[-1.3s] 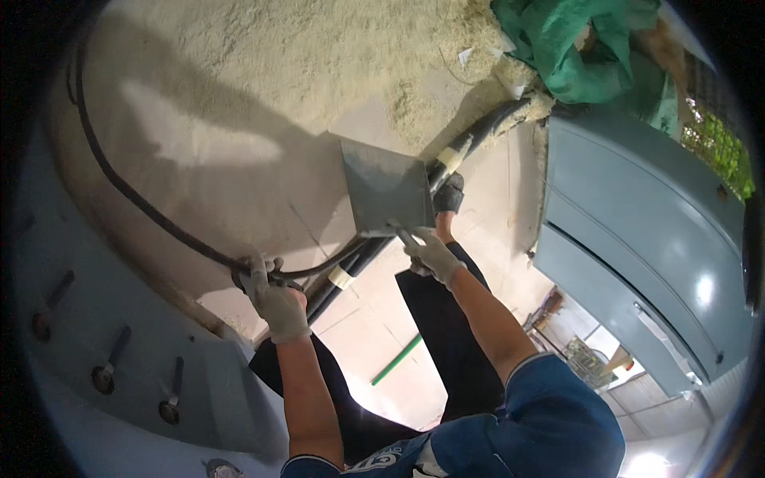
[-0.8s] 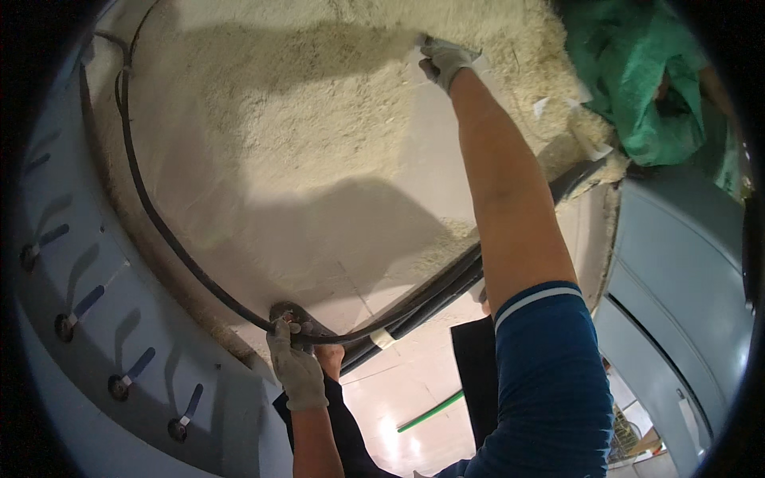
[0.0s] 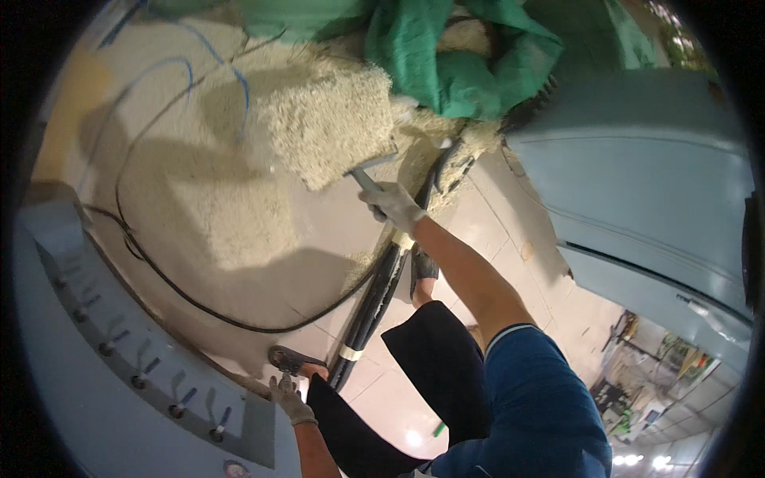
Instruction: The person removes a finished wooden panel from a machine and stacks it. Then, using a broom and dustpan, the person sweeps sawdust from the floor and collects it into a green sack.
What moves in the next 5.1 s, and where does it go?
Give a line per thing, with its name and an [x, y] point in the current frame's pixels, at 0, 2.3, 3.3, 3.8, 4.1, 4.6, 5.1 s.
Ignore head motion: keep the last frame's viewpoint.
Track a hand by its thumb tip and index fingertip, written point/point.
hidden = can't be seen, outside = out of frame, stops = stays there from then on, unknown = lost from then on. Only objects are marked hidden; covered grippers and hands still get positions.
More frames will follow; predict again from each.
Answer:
gray metal dustpan: [335, 131] [286, 229] [296, 166] [484, 60] [408, 176] [243, 255] [257, 187]
left hand: [286, 377]/[273, 376] [241, 303]/[247, 298] [247, 274]/[253, 268] [274, 267]/[279, 261] [263, 283]/[269, 273] [212, 311]/[215, 305] [203, 299]/[210, 293]
right hand: [360, 194]/[368, 200] [280, 244]/[280, 237] [322, 191]/[317, 185] [520, 78]/[515, 79] [431, 197]/[429, 201] [249, 269]/[254, 264] [268, 190]/[275, 190]

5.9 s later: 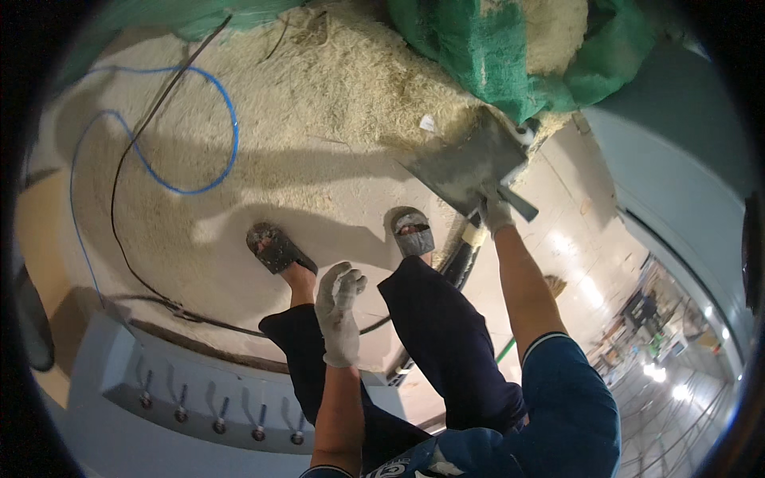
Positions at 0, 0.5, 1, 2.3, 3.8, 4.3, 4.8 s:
gray metal dustpan: [466, 163] [412, 145] [330, 80] [573, 7] [663, 82] [410, 204] [258, 98]
thin blue hose: [186, 191] [186, 191] [186, 191] [186, 191] [186, 191] [211, 182] [99, 186]
left hand: [342, 281]/[342, 263] [301, 247]/[310, 234] [286, 240]/[299, 230] outside unknown
right hand: [482, 184]/[484, 179] [414, 161]/[416, 151] [345, 92]/[343, 86] [581, 33]/[589, 34] [693, 169]/[695, 149] [440, 229]/[456, 219] [276, 128]/[282, 118]

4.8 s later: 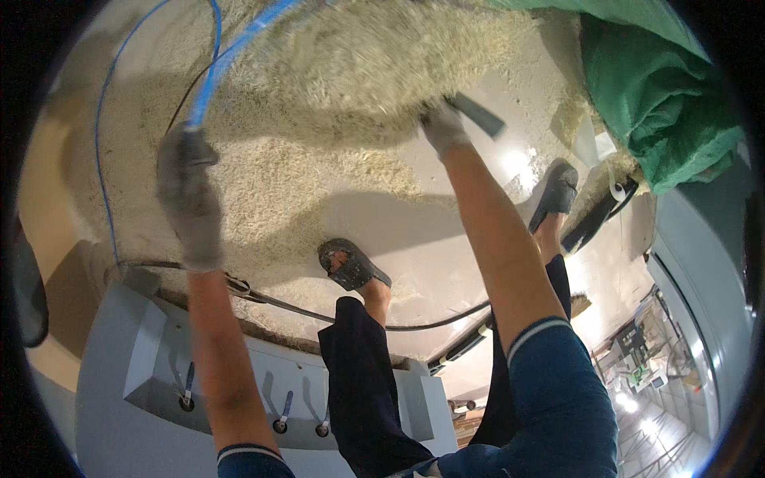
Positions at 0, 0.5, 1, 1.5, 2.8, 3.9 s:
gray metal dustpan: [400, 69] [330, 59] [625, 203] [708, 165] [369, 231] [401, 169]
thin blue hose: [196, 119] [42, 294] [167, 127] stops
right hand: [417, 111]/[421, 101] [376, 88]/[364, 86] [628, 259]/[621, 250] [708, 196]/[703, 189] [388, 259]/[393, 242] [438, 242]/[426, 185]

